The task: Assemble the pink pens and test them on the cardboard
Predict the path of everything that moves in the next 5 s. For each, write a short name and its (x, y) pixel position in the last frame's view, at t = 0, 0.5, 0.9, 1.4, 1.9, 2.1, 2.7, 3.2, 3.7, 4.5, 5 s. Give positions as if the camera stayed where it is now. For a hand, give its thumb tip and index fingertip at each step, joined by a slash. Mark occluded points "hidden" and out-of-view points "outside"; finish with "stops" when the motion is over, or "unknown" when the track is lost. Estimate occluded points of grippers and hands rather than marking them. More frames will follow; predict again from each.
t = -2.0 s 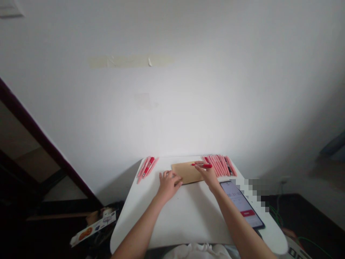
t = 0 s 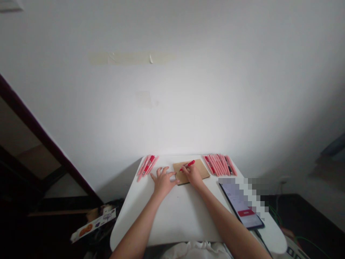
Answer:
red pen: (188, 166) (189, 165) (189, 164) (196, 164) (202, 164) (202, 164) (203, 167) (202, 165) (202, 158) (220, 161) (220, 161)
right hand: (182, 166)/(181, 171) (183, 166)/(183, 170) (184, 165)/(184, 170) (189, 162)/(187, 164) (199, 161)/(196, 160) (201, 160)/(202, 157) (214, 159)/(207, 168) (211, 156)/(201, 159) (201, 158)/(200, 156) (224, 161)/(221, 161) (222, 160)/(220, 159)

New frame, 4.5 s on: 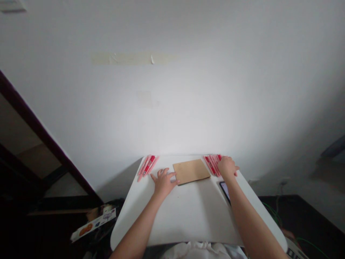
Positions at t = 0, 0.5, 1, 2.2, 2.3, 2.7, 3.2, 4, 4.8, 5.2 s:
brown cardboard: (191, 171) (191, 171) (190, 170) (189, 162) stops
pink pen: (152, 165) (152, 165) (152, 165) (152, 165) (152, 165) (152, 165) (152, 165) (157, 168) (165, 166) (183, 171)
right hand: (225, 161)/(222, 161) (223, 160)/(220, 159) (195, 176)/(191, 171) (191, 160)/(189, 157) (192, 161)/(190, 158) (193, 176)/(188, 174) (191, 179)/(187, 178) (191, 179)/(187, 178) (191, 178)/(188, 178) (192, 174)/(192, 165)

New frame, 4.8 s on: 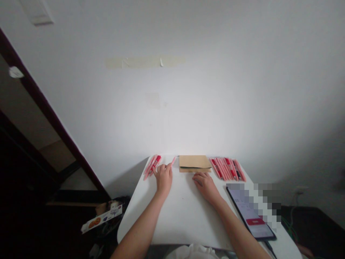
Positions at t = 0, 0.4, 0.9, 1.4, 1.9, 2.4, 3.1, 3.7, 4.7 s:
pink pen: (169, 166) (187, 172) (190, 174) stops
left hand: (170, 169)/(172, 165) (183, 174)/(186, 172) (184, 177)/(185, 174) (182, 176)/(183, 175) (181, 174)/(182, 173) (179, 175)/(182, 176) (179, 176)/(183, 177) (181, 174)/(182, 176) (180, 174)/(181, 174)
right hand: (196, 180)/(192, 180) (197, 176)/(197, 167) (198, 174)/(196, 175) (201, 173)/(198, 174) (199, 174)/(196, 174) (200, 174)/(196, 174) (199, 174)/(196, 174) (201, 172)/(199, 172) (201, 172)/(199, 172)

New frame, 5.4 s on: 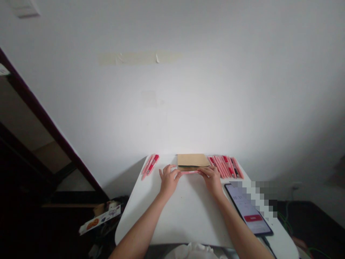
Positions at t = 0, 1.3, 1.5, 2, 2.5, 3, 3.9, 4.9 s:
pink pen: (190, 172) (190, 172) (191, 171) (191, 172) (192, 171) (198, 169) (202, 167) (200, 168)
pink pen section with white refill: hidden hidden hidden hidden hidden (180, 170) (173, 165) (174, 169)
left hand: (179, 174)/(180, 173) (178, 173)/(180, 174) (179, 174)/(180, 171) (178, 172)/(180, 173) (175, 171)/(177, 176) (173, 170)/(176, 172) (168, 170)/(168, 170) (174, 177)/(172, 175)
right hand: (199, 170)/(197, 170) (200, 170)/(197, 170) (201, 169)/(197, 170) (201, 169)/(197, 169) (202, 169)/(198, 169) (203, 168)/(201, 168) stops

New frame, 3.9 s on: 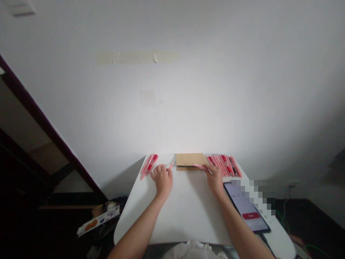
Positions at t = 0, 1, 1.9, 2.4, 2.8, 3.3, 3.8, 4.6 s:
pink pen: (201, 166) (199, 167) (192, 175) (192, 176) (192, 173) (195, 170) stops
left hand: (167, 170)/(167, 170) (172, 177)/(171, 175) (181, 180)/(182, 178) (181, 179)/(183, 178) (179, 177)/(180, 177) stops
right hand: (204, 166)/(202, 166) (203, 167)/(201, 166) (193, 174)/(192, 174) (193, 174)/(191, 174) (195, 172)/(193, 172) (198, 170)/(195, 170) stops

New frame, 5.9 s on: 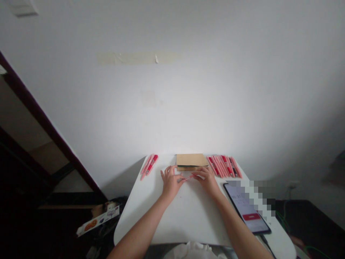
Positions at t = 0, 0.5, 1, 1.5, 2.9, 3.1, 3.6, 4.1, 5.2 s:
pink pen section with white refill: (174, 167) (174, 167) (174, 167) (174, 167) (174, 167) (174, 167) (174, 167) (174, 167) (184, 172)
left hand: (184, 180)/(185, 180) (182, 180)/(183, 179) (183, 179)/(183, 178) (183, 178)/(182, 178) (177, 176)/(177, 175) (176, 176)/(176, 175) (174, 176)/(175, 172) (173, 175)/(172, 176) (180, 175)/(180, 175)

